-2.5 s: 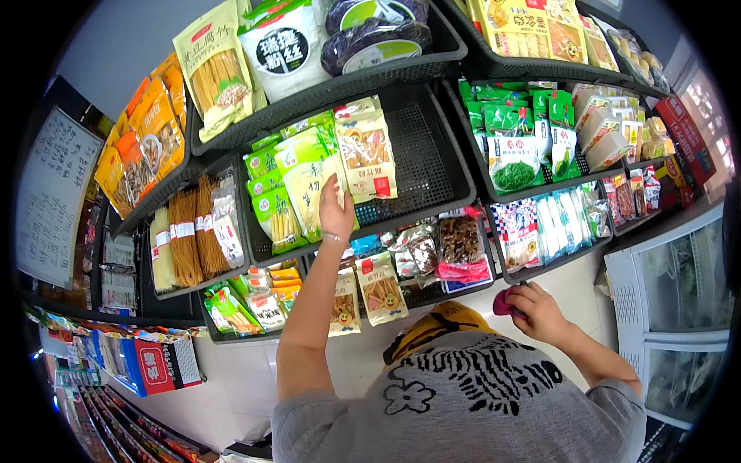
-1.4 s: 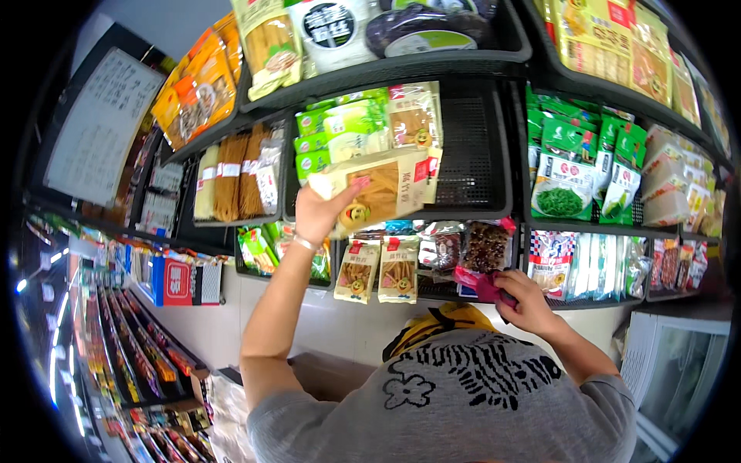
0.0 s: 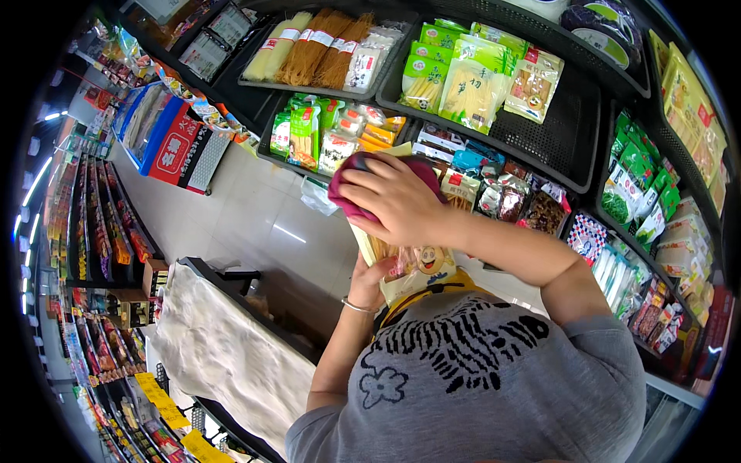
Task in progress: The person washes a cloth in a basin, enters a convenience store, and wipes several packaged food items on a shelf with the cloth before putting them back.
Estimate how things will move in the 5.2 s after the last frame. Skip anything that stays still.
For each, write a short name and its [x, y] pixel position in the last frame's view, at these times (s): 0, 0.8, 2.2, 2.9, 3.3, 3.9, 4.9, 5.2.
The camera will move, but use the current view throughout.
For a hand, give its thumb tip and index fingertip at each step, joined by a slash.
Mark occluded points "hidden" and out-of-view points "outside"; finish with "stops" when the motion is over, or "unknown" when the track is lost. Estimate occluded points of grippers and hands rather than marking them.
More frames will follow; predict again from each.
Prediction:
magenta and dark gray cloth: [376, 185] [367, 205] [485, 259] [531, 289] [532, 283] [561, 287] [568, 305] [577, 231]
cream packet of tofu skin sticks: [403, 237] [339, 200] [455, 201] [453, 201] [459, 205] stops
cream packet of tofu skin sticks: [534, 84] [534, 84] [534, 84] [534, 84] [534, 84] [530, 89] [537, 102] [520, 137]
left hand: [389, 262]/[379, 223] [321, 228]/[344, 204] [422, 235]/[415, 224] [428, 199]/[423, 207] [373, 206]/[365, 210] [513, 118]/[501, 105] [529, 114]/[523, 107] [502, 163]/[493, 135]
right hand: [357, 223]/[351, 197] [368, 260]/[351, 247] [478, 253]/[482, 253] [529, 285]/[530, 282] [530, 280]/[531, 277] [560, 287]/[561, 284] [574, 297]/[574, 292] [587, 235]/[583, 217]

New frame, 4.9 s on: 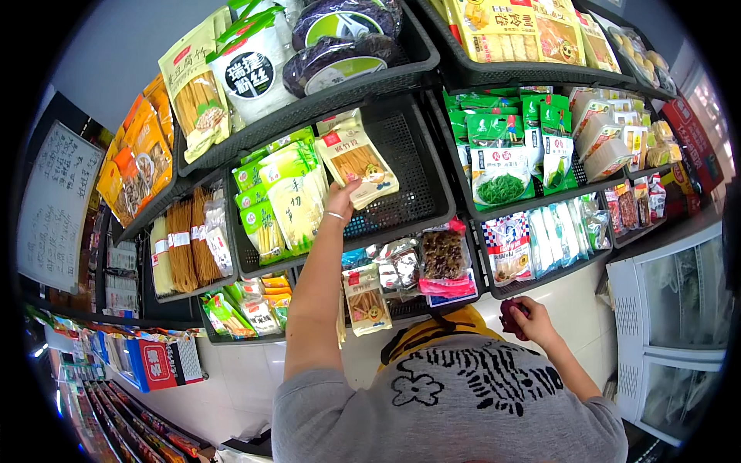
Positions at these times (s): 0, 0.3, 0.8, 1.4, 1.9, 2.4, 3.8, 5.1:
magenta and dark gray cloth: [513, 318] [440, 299] [315, 355] [260, 380] [334, 380] [396, 372] [473, 315] [423, 298]
cream packet of tofu skin sticks: [358, 164] [343, 244] [321, 371] [287, 382] [248, 393] [340, 353] [351, 300] [351, 300]
cream packet of tofu skin sticks: [340, 120] [340, 120] [340, 120] [340, 120] [340, 120] [340, 120] [340, 120] [323, 290]
left hand: [358, 182]/[353, 176] [345, 278]/[328, 252] [328, 382]/[303, 358] [286, 413]/[275, 392] [250, 425]/[247, 402] [321, 372]/[335, 356] [357, 210]/[342, 196] [341, 316]/[316, 289]
right hand: [513, 309]/[513, 301] [451, 298]/[442, 275] [268, 338]/[267, 326] [273, 382]/[254, 370] [347, 384]/[334, 380] [359, 371]/[362, 361] [471, 305]/[472, 301] [433, 275]/[417, 261]

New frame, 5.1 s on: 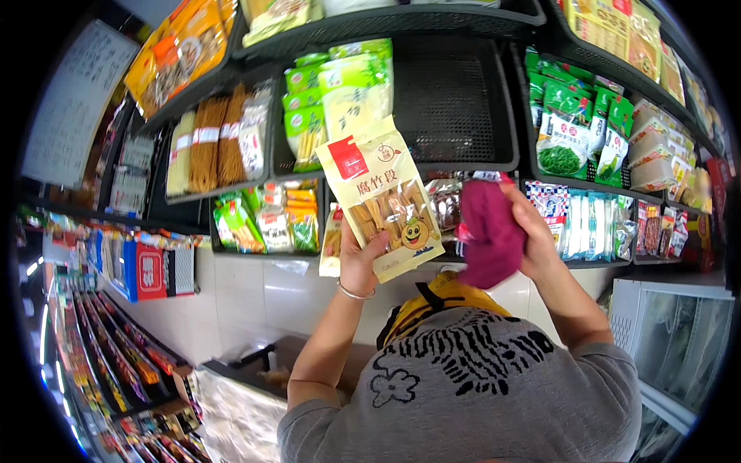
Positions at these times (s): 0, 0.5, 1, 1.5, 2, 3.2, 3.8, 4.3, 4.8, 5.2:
magenta and dark gray cloth: [490, 231] [331, 295] [369, 267] [241, 304] [344, 302] [446, 285] [378, 300] [342, 323] [319, 356] [327, 342]
cream packet of tofu skin sticks: [380, 199] [346, 304] [275, 317] [303, 314] [266, 308] [389, 227] stops
left hand: [388, 234]/[365, 200] [353, 318]/[328, 288] [293, 352]/[271, 330] [279, 338]/[274, 315] [253, 338]/[258, 309] [359, 310]/[361, 302] [380, 310]/[370, 293] [300, 324]/[313, 319] [289, 359]/[295, 355] [328, 360]/[315, 350]
right hand: [509, 209]/[490, 192] [296, 289]/[281, 268] [366, 260]/[363, 249] [269, 321]/[243, 297] [354, 312]/[339, 308] [410, 274]/[425, 271] [383, 323]/[368, 281] [370, 321]/[351, 293] [340, 326]/[334, 318] [332, 325]/[320, 321]

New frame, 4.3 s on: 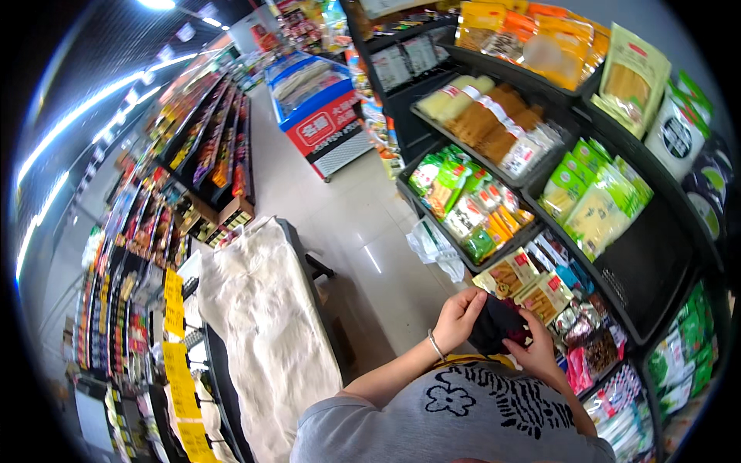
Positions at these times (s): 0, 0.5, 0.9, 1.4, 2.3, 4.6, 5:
magenta and dark gray cloth: [498, 324] [459, 327] [471, 325] [452, 308] [588, 328] [627, 306] [635, 306]
left hand: [484, 295]/[488, 301] [443, 306]/[447, 308] [441, 336]/[440, 320] [425, 290]/[434, 283] [529, 283]/[544, 256] unknown
right hand: [508, 342]/[520, 313] [496, 324]/[499, 316] [505, 318]/[502, 307] [479, 353]/[474, 343] [600, 332]/[602, 321] [627, 317]/[623, 316] [639, 319]/[644, 309]

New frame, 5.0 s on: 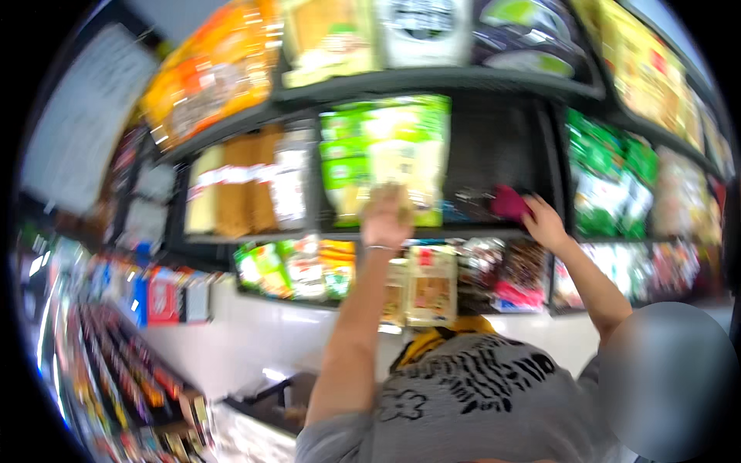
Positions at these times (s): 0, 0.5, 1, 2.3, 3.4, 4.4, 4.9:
magenta and dark gray cloth: [509, 204] [501, 190] [448, 128] [501, 198] [454, 231] [247, 412] [270, 382]
left hand: [404, 211]/[396, 188] [392, 211]/[383, 186] [392, 213]/[384, 186] [390, 210]/[385, 187] [362, 235]/[364, 209] [219, 380]/[222, 373] [245, 396]/[240, 393]
right hand: [525, 210]/[521, 196] [502, 179]/[500, 172] [440, 125]/[439, 109] [510, 209]/[512, 209] [481, 214]/[454, 212] [262, 370]/[222, 346] [244, 367]/[243, 354]

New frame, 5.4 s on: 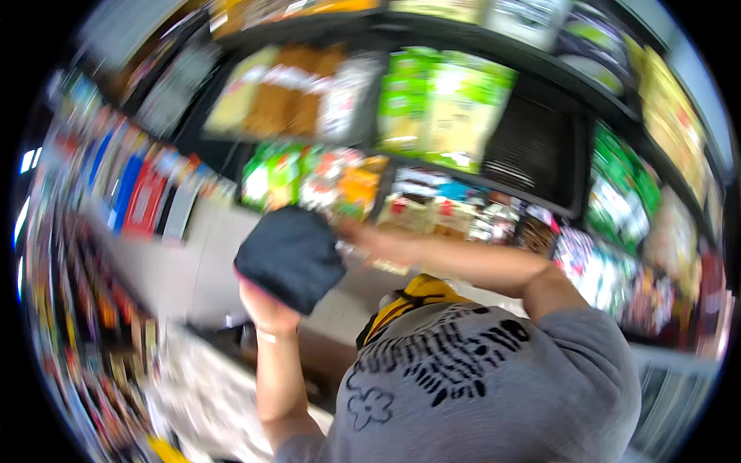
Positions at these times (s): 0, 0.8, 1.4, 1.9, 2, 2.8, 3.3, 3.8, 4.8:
magenta and dark gray cloth: [289, 258] [554, 127] [538, 119] [501, 166] [520, 165] [431, 219] [416, 222] [516, 245] [536, 260]
left hand: [248, 256]/[280, 224] [452, 155]/[449, 136] [449, 155]/[450, 134] [452, 155]/[442, 128] [451, 148]/[439, 123] [363, 196]/[379, 199] [389, 210]/[407, 201] [435, 169]/[425, 168] [433, 117]/[442, 114]
right hand: [348, 224]/[336, 231] [556, 122]/[554, 120] [546, 137]/[543, 129] [508, 172]/[507, 164] [527, 163]/[523, 158] [447, 190]/[432, 185] [430, 211]/[423, 177] [534, 240]/[513, 236] [564, 251]/[541, 242]

